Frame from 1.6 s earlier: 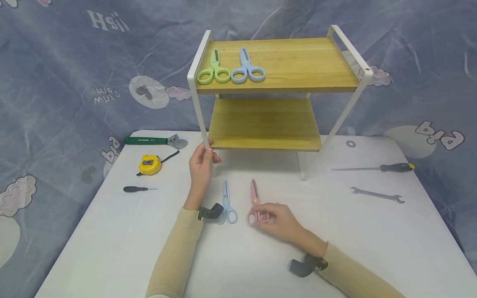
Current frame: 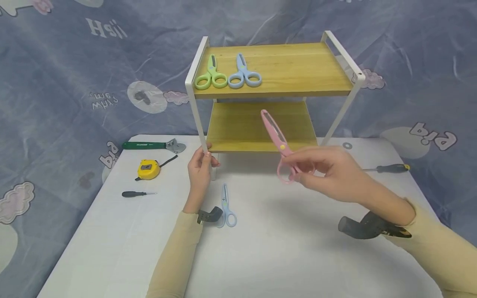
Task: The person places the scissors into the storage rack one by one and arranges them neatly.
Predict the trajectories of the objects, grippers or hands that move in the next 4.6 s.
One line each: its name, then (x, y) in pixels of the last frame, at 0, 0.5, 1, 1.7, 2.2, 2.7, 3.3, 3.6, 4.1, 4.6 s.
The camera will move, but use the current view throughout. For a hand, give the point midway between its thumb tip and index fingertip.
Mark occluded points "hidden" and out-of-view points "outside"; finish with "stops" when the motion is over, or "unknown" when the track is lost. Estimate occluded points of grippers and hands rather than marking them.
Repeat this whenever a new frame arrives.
pink scissors: (283, 149) (292, 92) (287, 49) (277, 62) (270, 70) stops
right hand: (295, 170) (300, 118) (290, 71) (274, 73) (277, 79) (279, 79) (282, 76) (291, 77) (303, 104) (293, 163)

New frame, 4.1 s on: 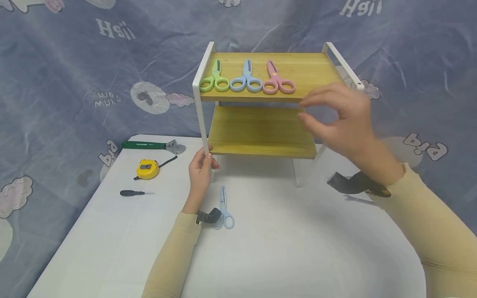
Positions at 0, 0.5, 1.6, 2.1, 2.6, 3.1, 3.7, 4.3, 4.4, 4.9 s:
light blue scissors: (223, 209) (223, 209) (223, 209) (223, 209) (224, 208) (223, 209) (225, 209) (232, 202) (232, 202) (235, 200)
right hand: (306, 108) (295, 165) (248, 204) (234, 211) (229, 223) (228, 225) (231, 222) (244, 211) (244, 212) (249, 209)

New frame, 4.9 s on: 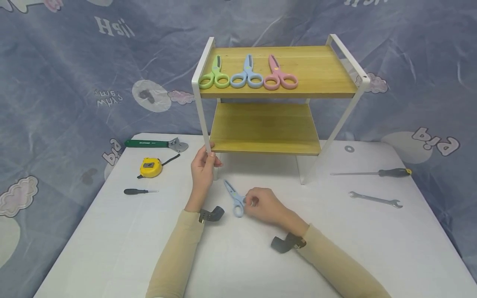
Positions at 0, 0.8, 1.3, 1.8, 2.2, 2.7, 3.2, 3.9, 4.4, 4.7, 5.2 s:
light blue scissors: (238, 199) (239, 209) (239, 213) (238, 212) (241, 212) (262, 196) (291, 181) (348, 138) (340, 95) (328, 76) (321, 66)
right hand: (252, 208) (251, 214) (249, 222) (248, 224) (252, 222) (274, 210) (302, 200) (362, 161) (350, 115) (335, 92) (321, 77)

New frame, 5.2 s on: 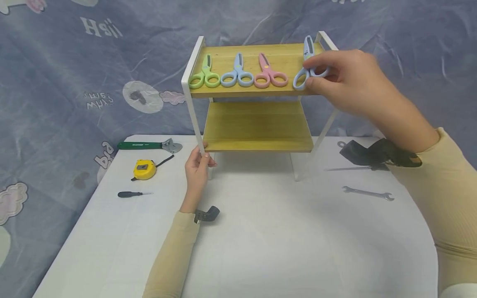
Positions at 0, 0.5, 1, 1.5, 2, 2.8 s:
light blue scissors: (309, 64) (305, 70) (302, 70) (299, 68) stops
right hand: (310, 74) (309, 76) (312, 76) (308, 75) (307, 70) (300, 117)

